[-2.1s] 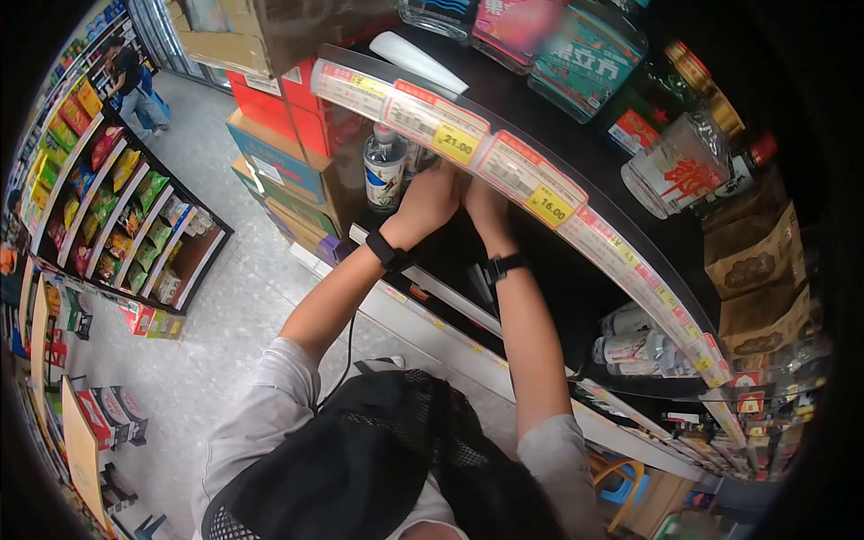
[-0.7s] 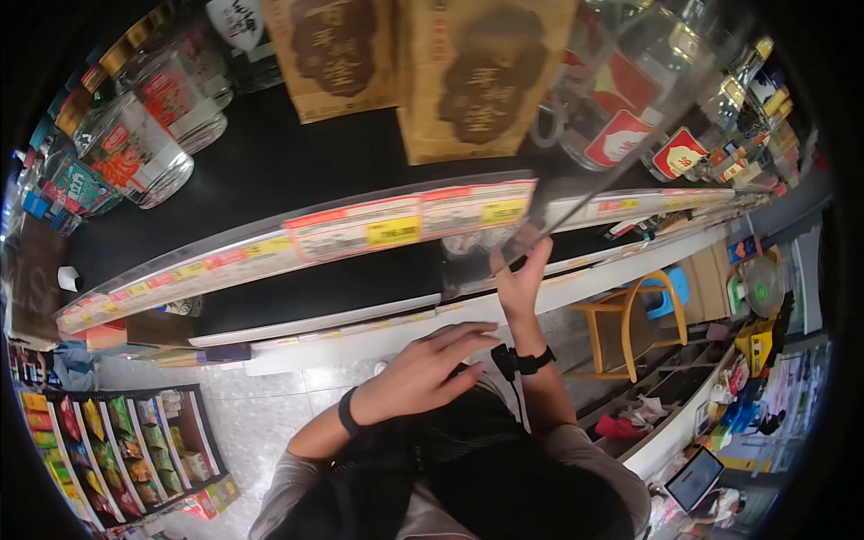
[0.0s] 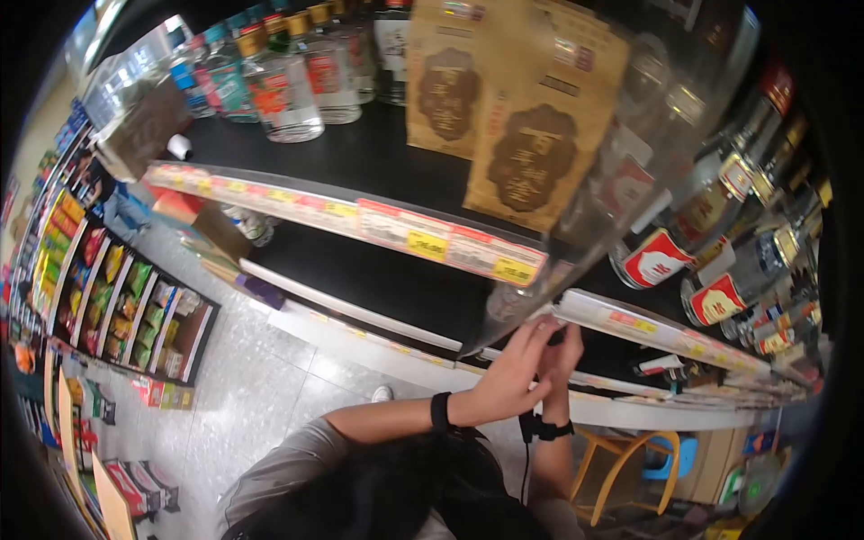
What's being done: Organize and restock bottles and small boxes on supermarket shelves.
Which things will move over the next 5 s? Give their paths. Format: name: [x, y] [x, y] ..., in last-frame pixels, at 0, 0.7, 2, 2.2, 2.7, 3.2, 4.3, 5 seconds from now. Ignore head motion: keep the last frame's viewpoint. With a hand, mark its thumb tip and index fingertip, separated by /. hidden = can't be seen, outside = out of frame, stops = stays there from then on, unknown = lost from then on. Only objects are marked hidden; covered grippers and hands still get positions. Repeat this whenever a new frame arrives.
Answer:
clear bottle with white and blue label: [520, 302] [354, 305] [286, 199] hidden hidden hidden hidden hidden
clear bottle with white and blue label: hidden hidden hidden hidden [510, 304] [541, 373] [268, 215] hidden
left hand: [554, 376]/[556, 322] [346, 334]/[328, 278] [289, 206]/[285, 193] [293, 264]/[299, 250] [436, 408]/[451, 398] [495, 402]/[494, 368] [291, 241]/[274, 219] [293, 254]/[293, 238]
right hand: [536, 326]/[554, 314] [327, 333]/[348, 300] [284, 221]/[288, 196] [328, 331]/[330, 317] [508, 322]/[542, 309] [499, 370]/[523, 351] [295, 247]/[307, 224] [325, 341]/[325, 325]

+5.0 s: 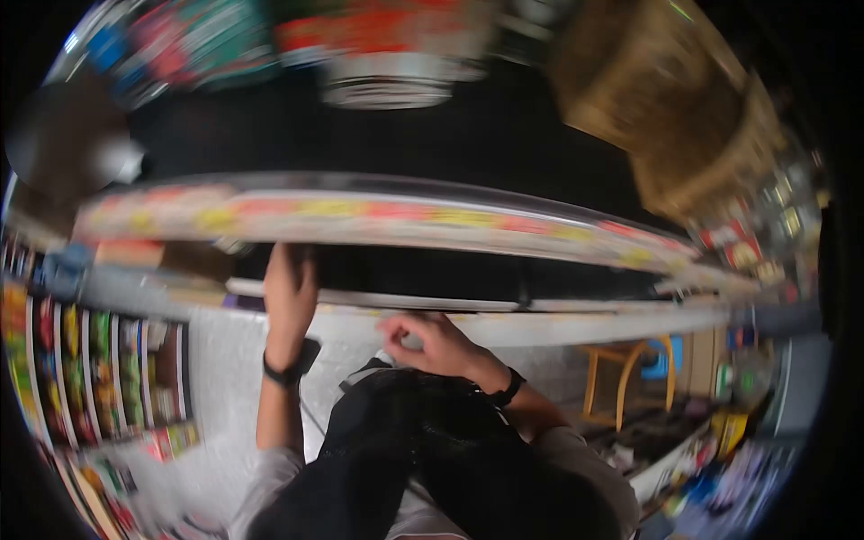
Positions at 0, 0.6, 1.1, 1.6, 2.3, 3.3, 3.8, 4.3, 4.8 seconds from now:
clear bottle with white and blue label: hidden hidden [646, 312] [444, 322] [259, 221] [257, 235] stops
clear bottle with white and blue label: hidden hidden hidden hidden hidden hidden [627, 313] [434, 291] [319, 191]
left hand: [306, 256]/[300, 236] [579, 353]/[591, 323] [585, 368]/[593, 327] [438, 344]/[409, 297] [279, 246]/[246, 242] [567, 322]/[573, 313] [562, 355]/[564, 331] [457, 323]/[417, 271] [323, 214]/[302, 192]
right hand: [389, 349]/[383, 331] [609, 251]/[619, 238] [592, 337]/[607, 323] [414, 335]/[411, 303] [281, 253]/[281, 222] [598, 241]/[614, 234] [592, 322]/[616, 309] [422, 324]/[445, 281] [325, 191]/[329, 167]

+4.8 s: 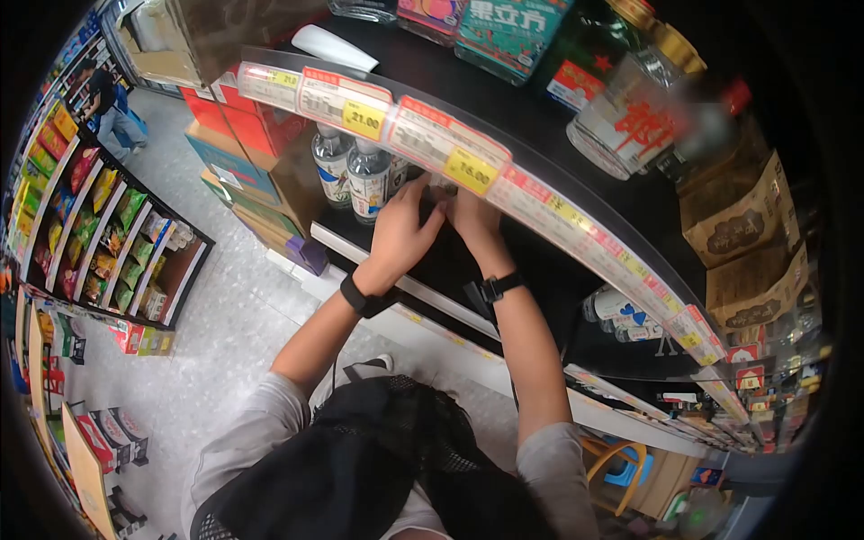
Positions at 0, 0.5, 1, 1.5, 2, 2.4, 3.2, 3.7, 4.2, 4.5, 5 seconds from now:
clear bottle with white and blue label: hidden hidden hidden hidden [576, 432] [501, 306] hidden hidden hidden hidden hidden
clear bottle with white and blue label: hidden hidden hidden hidden hidden hidden hidden hidden hidden [652, 388] [521, 338]
left hand: [441, 209]/[428, 181] [418, 235]/[416, 223] [550, 378]/[552, 378] [595, 415]/[597, 409] [571, 445]/[591, 404] [515, 338]/[510, 284] [416, 231]/[409, 206] [467, 279]/[464, 280] [577, 374]/[578, 372] [570, 389]/[572, 380] [501, 355]/[504, 301]
right hand: [441, 189]/[455, 171] [446, 208]/[446, 194] [584, 389]/[592, 388] [621, 337]/[629, 332] [548, 420]/[592, 407] [477, 326]/[518, 294] [430, 197]/[437, 184] [506, 376]/[506, 378] [604, 322]/[612, 320] [618, 374]/[635, 377] [481, 334]/[517, 304]

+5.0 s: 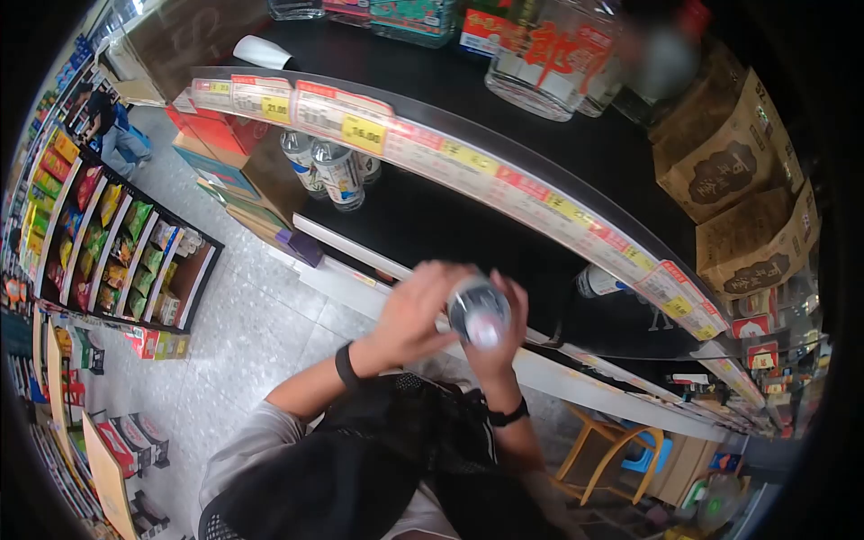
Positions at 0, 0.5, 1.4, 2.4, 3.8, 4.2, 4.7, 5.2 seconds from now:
clear bottle with white and blue label: [477, 310] [384, 178] hidden [417, 195] hidden hidden hidden hidden
clear bottle with white and blue label: hidden hidden hidden [544, 393] [372, 197] stops
clear bottle with white and blue label: hidden hidden hidden hidden hidden hidden [648, 356] [526, 364]
left hand: [474, 332]/[470, 275] [399, 211]/[379, 180] [442, 231]/[439, 212] [540, 410]/[554, 360] [433, 256]/[424, 233] [576, 352]/[586, 341] [571, 365]/[582, 356] [507, 377]/[512, 325]
right hand: [458, 312]/[492, 279] [394, 204]/[414, 178] [612, 355]/[618, 351] [522, 371]/[548, 356] [618, 345]/[630, 345] [657, 308]/[665, 306] [627, 350]/[645, 349] [485, 354]/[513, 325]

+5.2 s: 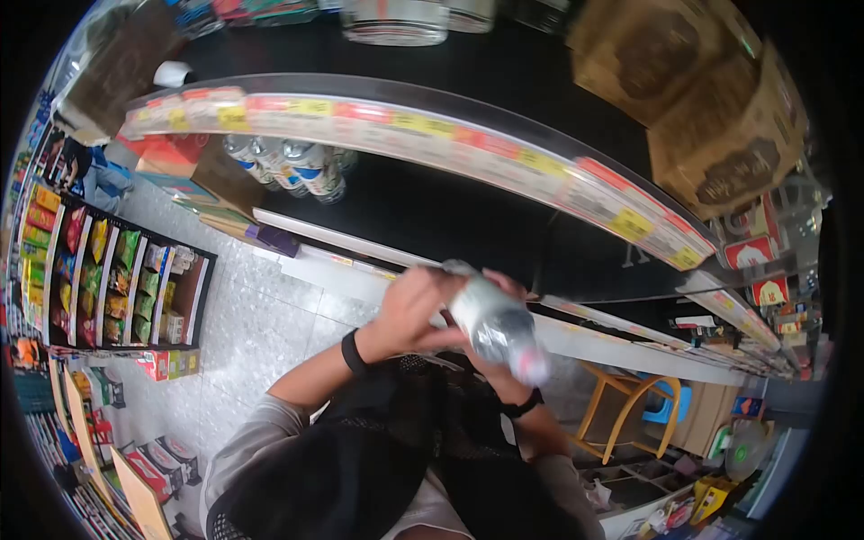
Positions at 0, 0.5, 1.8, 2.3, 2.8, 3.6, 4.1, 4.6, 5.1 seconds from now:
clear bottle with white and blue label: [491, 321] [382, 146] hidden hidden hidden hidden hidden hidden hidden
clear bottle with white and blue label: hidden hidden hidden hidden [592, 377] [397, 187] hidden hidden hidden
left hand: [472, 337]/[465, 280] [382, 178]/[358, 144] [385, 193]/[375, 177] [500, 244]/[493, 230] [533, 351]/[526, 308] [407, 202]/[381, 163] [373, 198]/[356, 170] [382, 210]/[379, 198] [516, 259]/[511, 246]
right hand: [449, 315]/[473, 281] [387, 159]/[394, 131] [642, 259]/[650, 255] [635, 265]/[646, 259] [548, 364]/[582, 340] [388, 203]/[415, 163] [397, 147]/[401, 138] [477, 318]/[474, 312] [619, 246]/[628, 243]

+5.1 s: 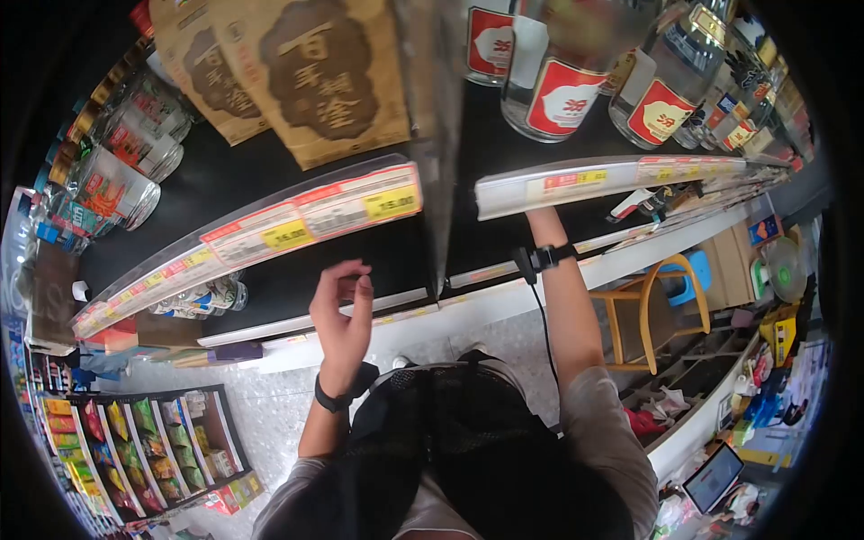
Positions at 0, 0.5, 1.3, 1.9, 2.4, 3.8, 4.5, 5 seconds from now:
clear bottle with white and blue label: hidden [569, 237] [258, 279] hidden hidden hidden hidden hidden
clear bottle with white and blue label: hidden hidden hidden hidden hidden [512, 332] [237, 279] hidden
left hand: [366, 277]/[359, 268] [448, 329]/[436, 322] [271, 289]/[238, 268] [252, 322]/[240, 311] [269, 281]/[252, 268] [288, 306]/[286, 297] [239, 331]/[224, 307] [260, 311]/[225, 293]
right hand: [512, 183]/[520, 174] [526, 254]/[550, 236] [276, 306]/[271, 267] [266, 287]/[268, 274] [461, 285]/[453, 290] [489, 343]/[487, 320] [243, 301]/[238, 269] [370, 348]/[366, 344]

